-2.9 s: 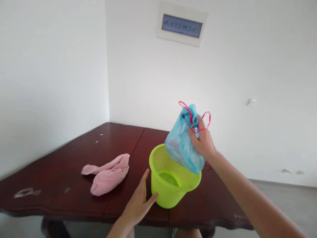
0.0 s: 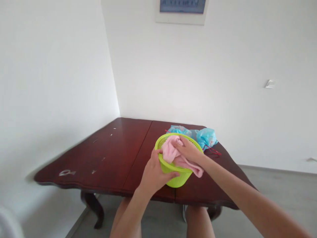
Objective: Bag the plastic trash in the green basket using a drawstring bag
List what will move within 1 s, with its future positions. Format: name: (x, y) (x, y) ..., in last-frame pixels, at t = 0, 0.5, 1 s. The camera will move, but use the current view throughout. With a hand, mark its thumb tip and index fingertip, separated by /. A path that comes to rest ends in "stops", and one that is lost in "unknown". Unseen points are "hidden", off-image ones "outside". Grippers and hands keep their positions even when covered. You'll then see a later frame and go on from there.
pink cloth: (174, 152) (167, 153) hidden
right hand: (174, 140)/(174, 140) (170, 155)/(163, 158) unknown

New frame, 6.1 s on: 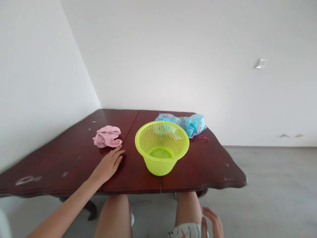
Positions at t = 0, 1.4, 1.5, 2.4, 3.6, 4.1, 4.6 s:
blue drawstring bag: (194, 125) (194, 125) (194, 125) (204, 140) (215, 188) hidden hidden
left hand: (122, 157)/(125, 152) (121, 158)/(125, 155) (121, 157)/(125, 155) (122, 158)/(125, 154) (138, 179)/(142, 176) (197, 224)/(186, 213) outside
right hand: (204, 217)/(202, 213) (188, 141)/(190, 138) (189, 142)/(191, 139) (189, 148)/(192, 146) (202, 178)/(203, 174) unknown

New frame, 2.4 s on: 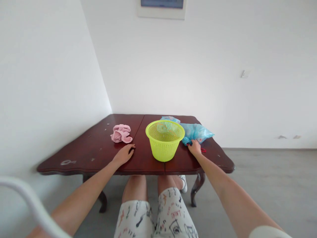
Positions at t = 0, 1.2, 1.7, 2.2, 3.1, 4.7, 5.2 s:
blue drawstring bag: (197, 134) (195, 150) (192, 193) (171, 231) (154, 235) outside outside
left hand: (133, 150)/(135, 148) (148, 159)/(150, 158) (186, 172)/(181, 174) (173, 175)/(178, 183) (149, 188)/(152, 187) (177, 207)/(175, 200) (147, 179)/(148, 184)
right hand: (187, 144)/(190, 143) (194, 158)/(195, 157) unknown

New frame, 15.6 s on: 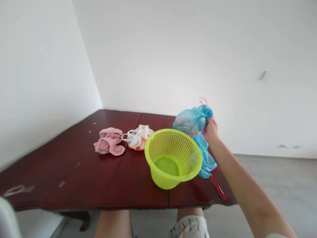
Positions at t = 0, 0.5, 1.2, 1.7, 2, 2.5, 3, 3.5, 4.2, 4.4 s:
blue drawstring bag: (192, 121) (250, 200) outside outside outside outside outside outside outside outside
right hand: (206, 113)/(205, 119) (269, 195)/(270, 200) (205, 209)/(202, 190) (176, 211)/(179, 194) (196, 207)/(194, 211) (195, 226)/(188, 221) (212, 200)/(212, 214) (190, 232)/(192, 232) (216, 205)/(213, 216) (212, 207)/(207, 212)

